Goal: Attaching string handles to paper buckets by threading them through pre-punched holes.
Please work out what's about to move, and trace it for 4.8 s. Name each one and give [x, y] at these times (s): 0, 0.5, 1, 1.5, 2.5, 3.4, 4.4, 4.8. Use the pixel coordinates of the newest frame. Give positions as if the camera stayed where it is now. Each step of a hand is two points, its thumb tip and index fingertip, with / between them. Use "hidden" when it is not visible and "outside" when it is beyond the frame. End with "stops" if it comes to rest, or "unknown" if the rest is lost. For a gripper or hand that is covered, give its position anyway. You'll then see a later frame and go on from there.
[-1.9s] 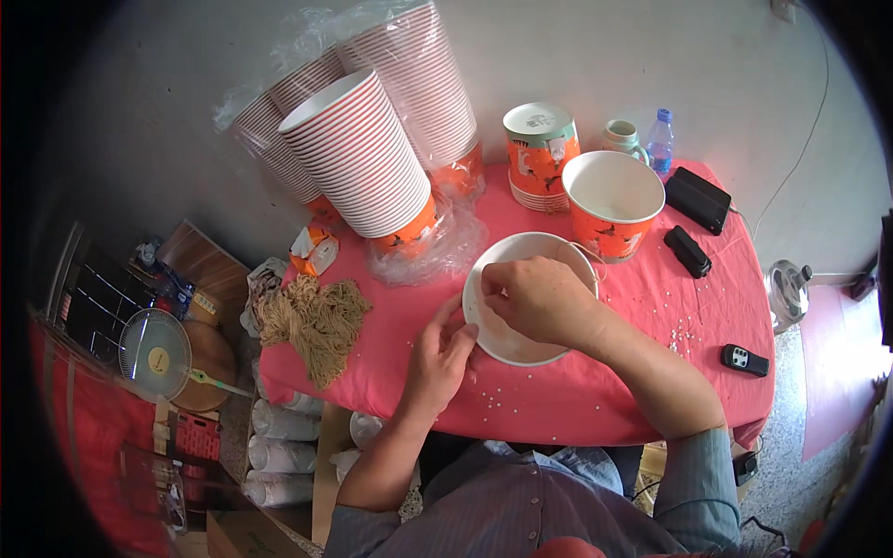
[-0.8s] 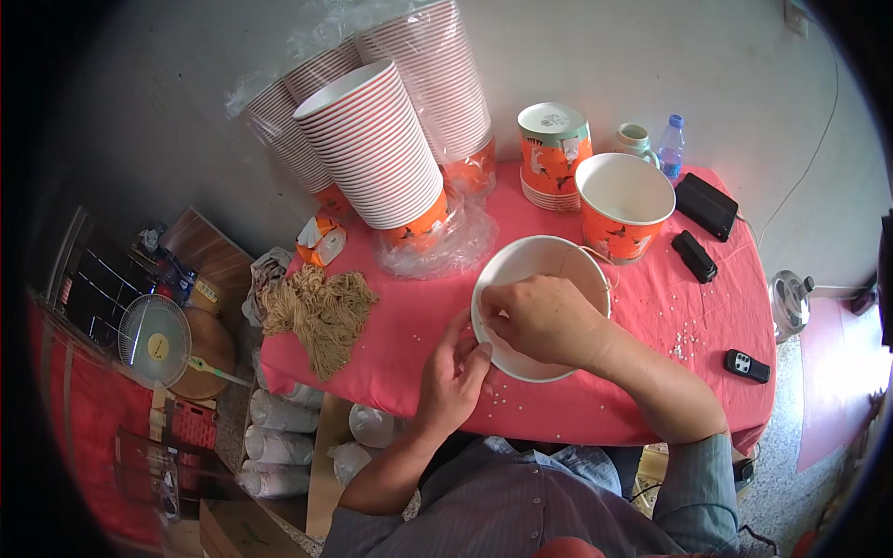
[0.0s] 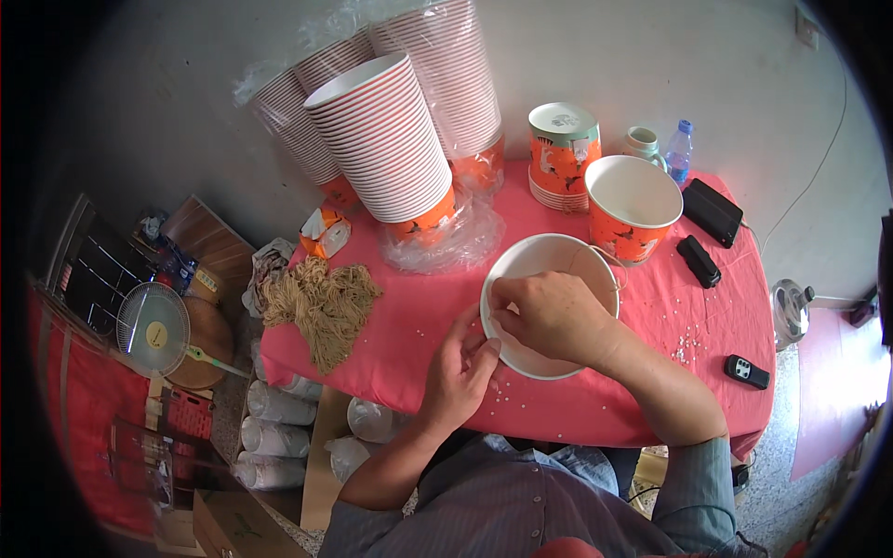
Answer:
orange paper bucket with white interior: [550, 307] [560, 292] stops
tan string handle: [586, 255] [537, 280] [527, 277] [524, 281] [591, 248] stops
left hand: [495, 344]/[487, 308] [484, 315]/[486, 298] [509, 278]/[514, 300] [506, 287]/[503, 295] [500, 324]/[492, 266] [507, 327]/[500, 267] [491, 299]/[495, 293] [484, 301]/[489, 292]
right hand: [502, 314]/[509, 310] [521, 292]/[524, 287] [522, 283]/[524, 281] [523, 284]/[524, 279] [532, 289]/[532, 290] [521, 290]/[522, 294] [523, 293]/[519, 291] [530, 295]/[522, 285]

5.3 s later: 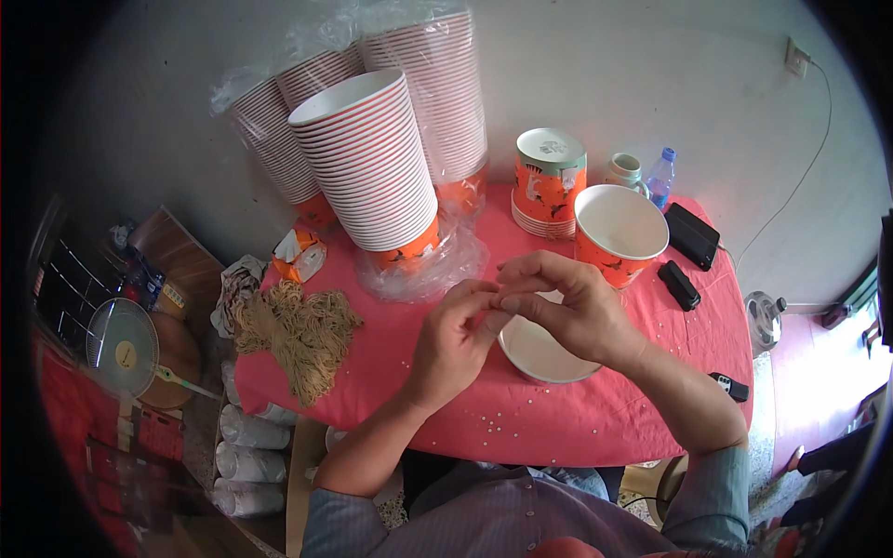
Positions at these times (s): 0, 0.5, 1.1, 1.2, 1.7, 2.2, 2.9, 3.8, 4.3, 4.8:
tan string handle: [505, 299] [546, 321] [527, 338] [526, 336] [506, 316] [517, 297] [506, 320] [577, 280] [578, 282] [572, 285]
left hand: [514, 316]/[506, 302] [515, 329]/[512, 332] [523, 346]/[514, 343] [526, 347]/[516, 344] [515, 323]/[507, 326] [501, 325]/[495, 304] [492, 317]/[488, 315] [494, 353]/[487, 312] [494, 352]/[490, 312] [481, 329]/[480, 323]
right hand: [511, 303]/[507, 279] [553, 292]/[538, 271] [528, 331]/[528, 321] [528, 329]/[534, 322] [519, 321]/[506, 312] [530, 307]/[525, 299] [525, 320]/[518, 314] [519, 324]/[519, 324] [511, 325]/[510, 327] [510, 332]/[507, 331]

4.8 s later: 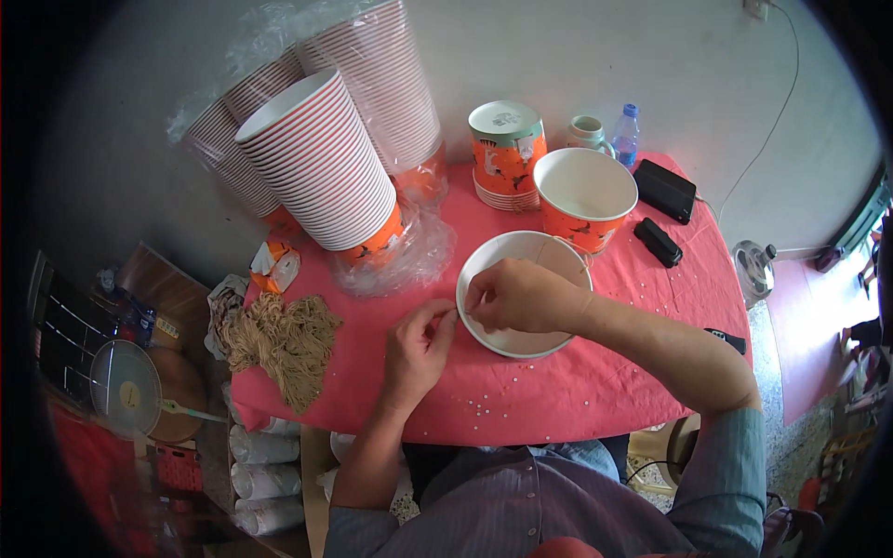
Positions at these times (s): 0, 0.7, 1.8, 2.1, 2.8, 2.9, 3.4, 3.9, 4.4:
orange paper bucket with white interior: [523, 296] [528, 296] [517, 303] [518, 301] [510, 298] [506, 302] [511, 305] stops
tan string handle: [539, 257] [458, 272] [495, 278] [497, 283] [487, 277] [488, 281] [494, 263] [476, 284] [476, 284]
left hand: [452, 314]/[451, 308] [454, 276]/[459, 258] [482, 287]/[480, 296] [486, 295]/[489, 300] [474, 284]/[477, 294] [471, 285]/[473, 295] [467, 286]/[466, 292] [470, 282]/[474, 283] [473, 293]/[473, 281]
right hand: [481, 313]/[479, 312] [461, 277]/[459, 285] [514, 274]/[469, 244] [507, 262]/[472, 239] [508, 286]/[503, 276] [512, 276]/[506, 272] [516, 244]/[519, 239] [490, 293]/[494, 289] [482, 276]/[487, 279]

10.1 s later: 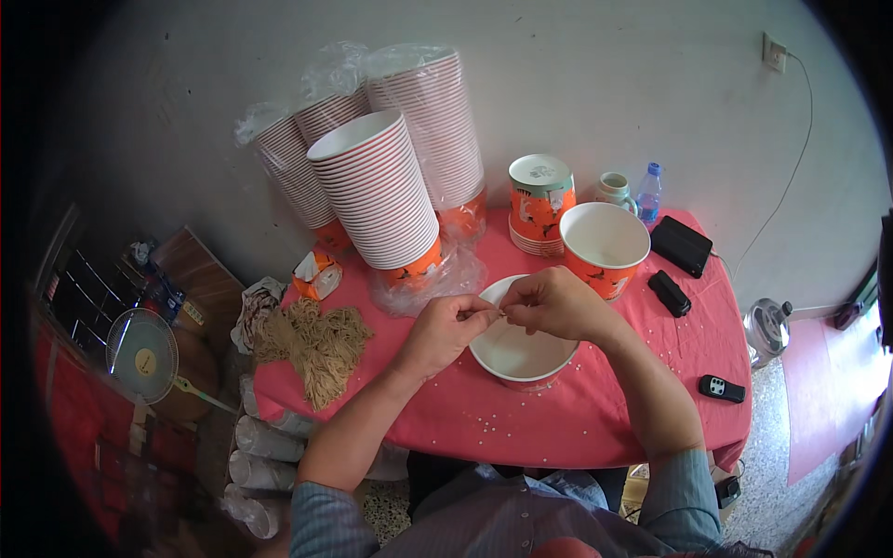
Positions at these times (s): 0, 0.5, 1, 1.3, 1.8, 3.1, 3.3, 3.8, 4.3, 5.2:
tan string handle: [501, 314] [496, 317] [494, 316] [492, 315] [518, 306] [481, 319] [481, 319] [480, 313] [481, 319] [476, 312]
left hand: [493, 314]/[498, 314] [490, 311]/[496, 309] [477, 310]/[483, 313] [469, 316]/[475, 316] [512, 320]/[512, 307] [472, 319]/[477, 315] [471, 319]/[474, 315] [472, 326]/[478, 320] stops
right hand: [513, 315]/[508, 313] [516, 320]/[512, 317] [524, 313]/[520, 313] [522, 304]/[517, 305] [533, 303]/[507, 292] [491, 326]/[489, 317] [492, 325]/[493, 318] [493, 312]/[493, 309] [491, 310]/[488, 310] [487, 314]/[484, 314]

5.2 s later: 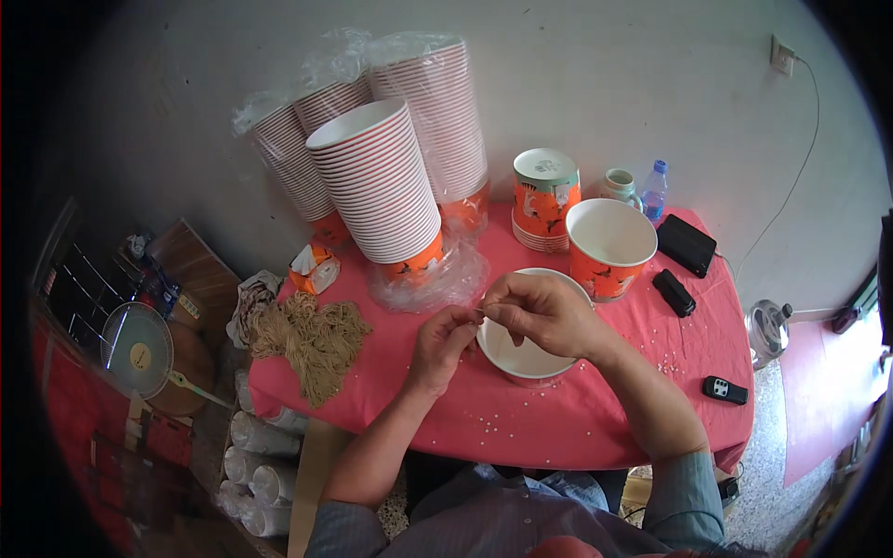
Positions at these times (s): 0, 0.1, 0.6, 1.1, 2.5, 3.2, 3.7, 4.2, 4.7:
orange paper bucket with white interior: [533, 326] [532, 326] [504, 318] [501, 319] [520, 311] [511, 308] [513, 310] stops
tan string handle: [480, 310] [481, 311] [496, 295] [503, 283] [541, 302] [526, 320] [526, 329] [532, 327] [539, 331]
left hand: [475, 327]/[481, 320] [472, 325]/[478, 320] [444, 320]/[449, 318] [540, 367]/[532, 346] [551, 340]/[548, 328] [521, 328]/[518, 325] [519, 338]/[517, 335] [525, 355]/[525, 351] [529, 362]/[530, 352]
right hand: [493, 312]/[489, 312] [494, 312]/[487, 312] [541, 271]/[529, 262] [529, 279]/[517, 280] [530, 259]/[519, 255] [545, 319]/[517, 299] [545, 332]/[531, 317] [550, 323]/[545, 317] [561, 326]/[556, 322]

